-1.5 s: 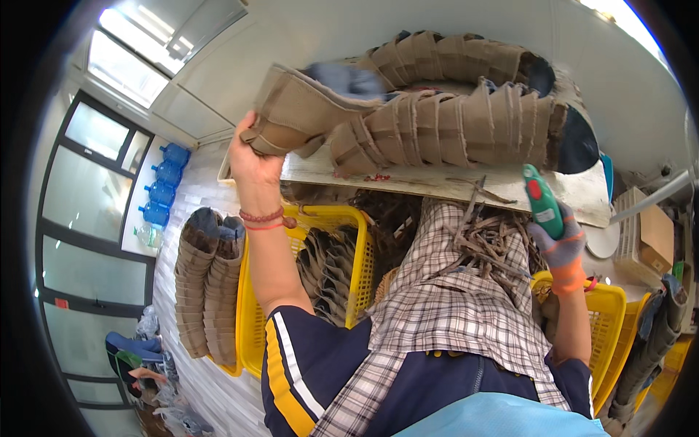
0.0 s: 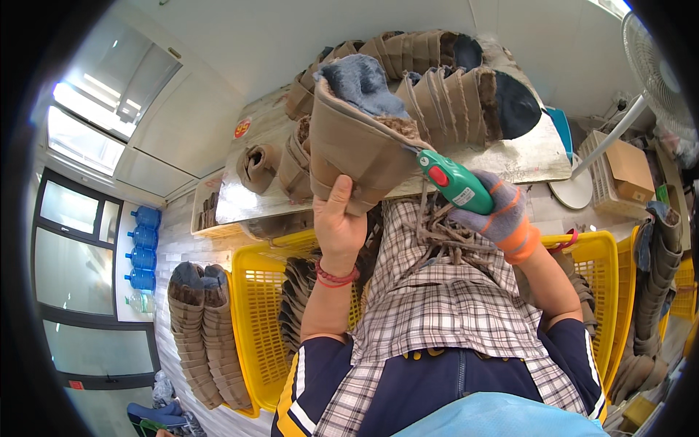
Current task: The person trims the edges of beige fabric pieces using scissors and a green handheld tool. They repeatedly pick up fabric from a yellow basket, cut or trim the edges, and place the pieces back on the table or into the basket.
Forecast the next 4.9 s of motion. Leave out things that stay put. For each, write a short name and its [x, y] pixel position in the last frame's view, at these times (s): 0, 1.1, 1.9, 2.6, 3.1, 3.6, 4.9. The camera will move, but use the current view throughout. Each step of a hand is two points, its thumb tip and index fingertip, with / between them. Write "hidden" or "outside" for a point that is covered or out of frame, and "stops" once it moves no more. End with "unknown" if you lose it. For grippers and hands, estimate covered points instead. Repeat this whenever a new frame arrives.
green electric trimmer: [455, 184] [485, 142] [511, 192] [506, 195] [495, 190] [460, 189] [438, 225]
beige fur-lined boot upper: [360, 133] [358, 149] [256, 144] [247, 157] stops
beige fur-lined boot upper: hidden hidden [294, 171] [294, 171] [289, 170] [309, 189] [337, 184]
left hand: [341, 181]/[333, 150] [371, 217]/[361, 196] [250, 152]/[242, 148] [253, 174]/[243, 177] [287, 199]/[279, 189] [240, 229]/[249, 214] [309, 248]/[304, 219]
right hand: [452, 216]/[464, 177] [484, 172]/[486, 163] [510, 206]/[514, 207] [504, 213]/[509, 210] [492, 213]/[499, 201] [462, 215]/[476, 172] [439, 258]/[446, 212]

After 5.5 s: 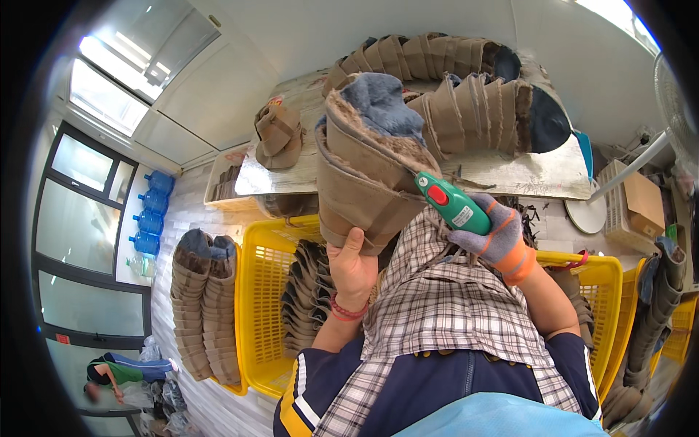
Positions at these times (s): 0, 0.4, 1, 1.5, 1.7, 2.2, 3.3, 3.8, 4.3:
green electric trimmer: [452, 204] [456, 201] [465, 176] [476, 167] [497, 176] [508, 201] [495, 206] [480, 203] [470, 189]
beige fur-lined boot upper: [369, 164] [370, 164] [362, 154] [377, 162] [340, 135] [312, 105] [323, 125] stops
beige fur-lined boot upper: hidden hidden hidden hidden hidden [354, 143] [394, 156] [392, 146] [392, 125]
left hand: [358, 234]/[343, 201] [369, 235]/[354, 206] [389, 237]/[393, 221] [395, 244]/[399, 225] [351, 206]/[340, 189] [300, 119]/[292, 127] [331, 156]/[345, 145] [335, 156]/[349, 139] [374, 182]/[368, 151]
right hand: [450, 237]/[459, 198] [451, 235]/[462, 197] [458, 209]/[472, 185] [468, 195]/[480, 185] [489, 203]/[498, 191] [501, 225]/[511, 207] [492, 228]/[509, 191] [476, 228]/[494, 186] [461, 225]/[478, 180]

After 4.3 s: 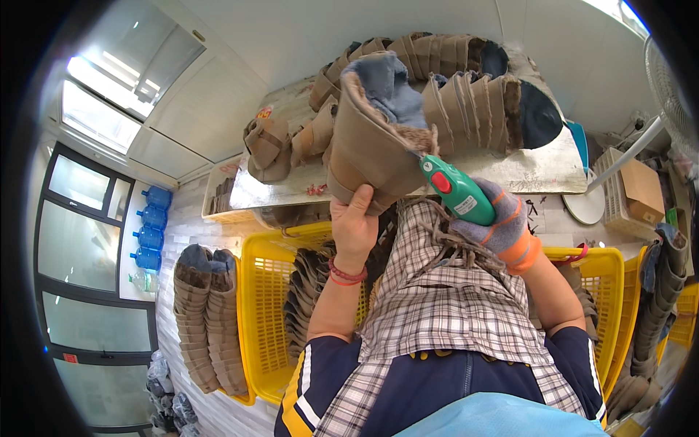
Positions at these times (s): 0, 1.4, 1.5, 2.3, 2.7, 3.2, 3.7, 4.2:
green electric trimmer: [458, 191] [574, 147] [570, 146] [554, 172] stops
beige fur-lined boot upper: [313, 133] [313, 133] [313, 133] [313, 133] [313, 133] [313, 133] [273, 154] [402, 184]
beige fur-lined boot upper: [379, 131] [318, 194] [318, 197] [403, 180] [442, 212] [458, 224] [446, 201] [489, 147]
left hand: [363, 190]/[356, 159] [256, 243]/[272, 227] [256, 245]/[273, 232] [406, 245]/[381, 246] [346, 214]/[350, 206] [304, 167]/[291, 164] [259, 185]/[253, 183] [360, 194]/[359, 180]
right hand: [453, 227]/[468, 180] [562, 154]/[574, 155] [559, 152]/[572, 151] [455, 202]/[440, 185] [484, 214]/[457, 192] [494, 230]/[465, 202] [452, 219]/[445, 169] [461, 174]/[457, 149]

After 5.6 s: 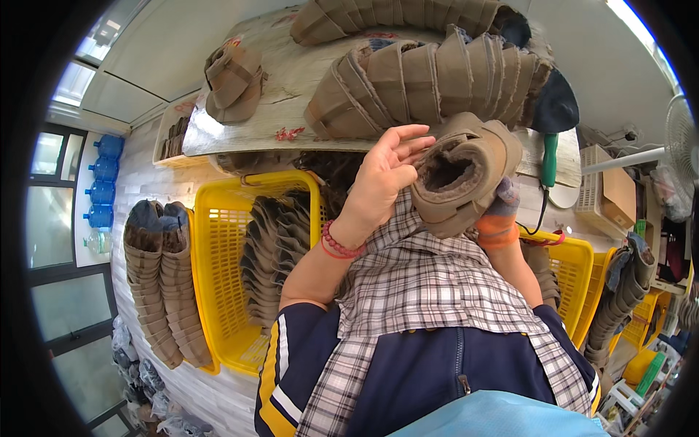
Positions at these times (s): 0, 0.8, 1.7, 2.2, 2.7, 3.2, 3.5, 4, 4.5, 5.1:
red-handled scissors: hidden hidden hidden hidden [555, 99] [556, 125] [557, 138] [545, 164] [460, 141] [470, 140]
beige fur-lined boot upper: [233, 80] [185, 57] [409, 135] [414, 131] [419, 110] [482, 125] [456, 134] [469, 141] [449, 135] [453, 143]
beige fur-lined boot upper: [459, 180] [444, 199] [468, 208] [421, 225] stops
beige fur-lined boot upper: [500, 147] [491, 167] [538, 195] [472, 218] stops
left hand: [415, 172]/[424, 128] [187, 72]/[177, 73] [268, 184]/[258, 151] [280, 152]/[300, 131] [314, 140]/[336, 121] [331, 133]/[360, 116] [332, 139]/[354, 123] [354, 137]/[370, 121] [353, 139]/[362, 121] [350, 145]/[359, 128]
right hand: [505, 179]/[479, 151] [482, 205]/[476, 173] [479, 218]/[479, 199] [567, 155]/[569, 151] [550, 113]/[553, 110] [567, 118]/[572, 115] [560, 134]/[567, 133] [551, 190]/[559, 165] [473, 158]/[482, 139] [491, 159]/[495, 146]

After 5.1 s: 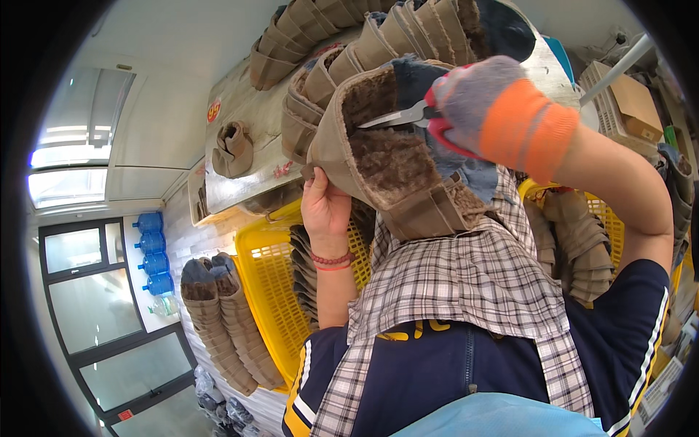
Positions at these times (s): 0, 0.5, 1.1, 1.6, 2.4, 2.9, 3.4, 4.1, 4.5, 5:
red-handled scissors: [422, 114] [507, 118] [559, 145] [520, 159] [465, 154] [492, 185] [503, 188] [530, 116] [556, 98] [560, 100]
beige fur-lined boot upper: [382, 133] [466, 119] [534, 150] [520, 159] [484, 173] [489, 172] [490, 172] hidden hidden hidden
beige fur-lined boot upper: [426, 214] [426, 214] [416, 178] [422, 186] [412, 199] [417, 206] [415, 206] [421, 232] stops
beige fur-lined boot upper: [470, 197] [470, 197] [455, 162] [455, 164] [445, 185] [458, 184] [457, 185] hidden hidden hidden
beige fur-lined boot upper: [232, 150] [232, 150] [232, 150] [232, 150] [232, 150] [232, 150] [200, 159] [394, 155] [420, 143] [453, 129]
left hand: [316, 167]/[322, 147] [407, 140]/[406, 114] [480, 222]/[466, 201] [339, 169]/[325, 173] [382, 191]/[409, 183] [283, 177]/[283, 176] [196, 186]/[193, 182] [295, 196]/[313, 179] [321, 176]/[345, 157] [392, 170]/[396, 137]
right hand: [454, 124]/[455, 108] [456, 152]/[462, 109] [525, 151]/[542, 136] [501, 167]/[515, 150] [451, 192]/[436, 171] [486, 187]/[476, 183] [489, 195]/[484, 184] [540, 138]/[551, 115] [556, 93]/[570, 95] [563, 124]/[556, 107]

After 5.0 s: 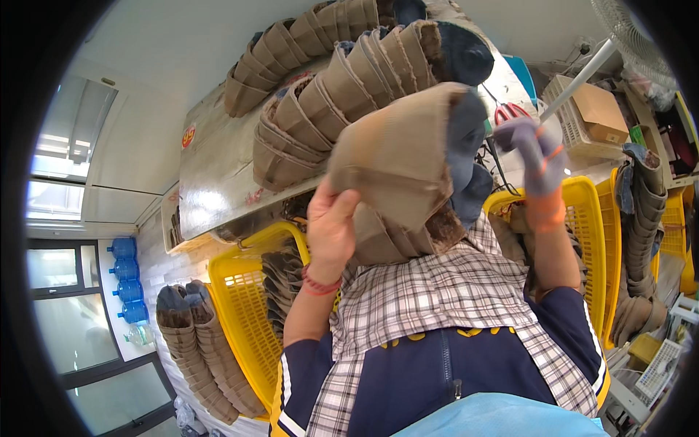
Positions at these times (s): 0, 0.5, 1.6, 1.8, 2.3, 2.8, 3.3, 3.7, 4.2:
beige fur-lined boot upper: [377, 238] [376, 222] [450, 1] outside outside outside [384, 11] hidden hidden
beige fur-lined boot upper: [404, 153] [478, 198] [560, 57] outside [513, 9] outside [463, 7] hidden hidden
long nested stack of beige boot uppers: [306, 38] [306, 38] [306, 38] [306, 38] [306, 38] [306, 38] [324, 20] [326, 22] [315, 32]
left hand: [353, 193]/[355, 164] [334, 241]/[351, 241] [454, 21]/outside outside [379, 2]/outside outside [368, 4]/[365, 4] [373, 1]/[367, 6] [229, 77]/[218, 79]
right hand: [505, 137]/[499, 123] [450, 216]/[458, 198] [501, 54]/[517, 21] outside outside outside [395, 9]/[406, 5] [392, 16]/[402, 17] [416, 5]/[424, 12]

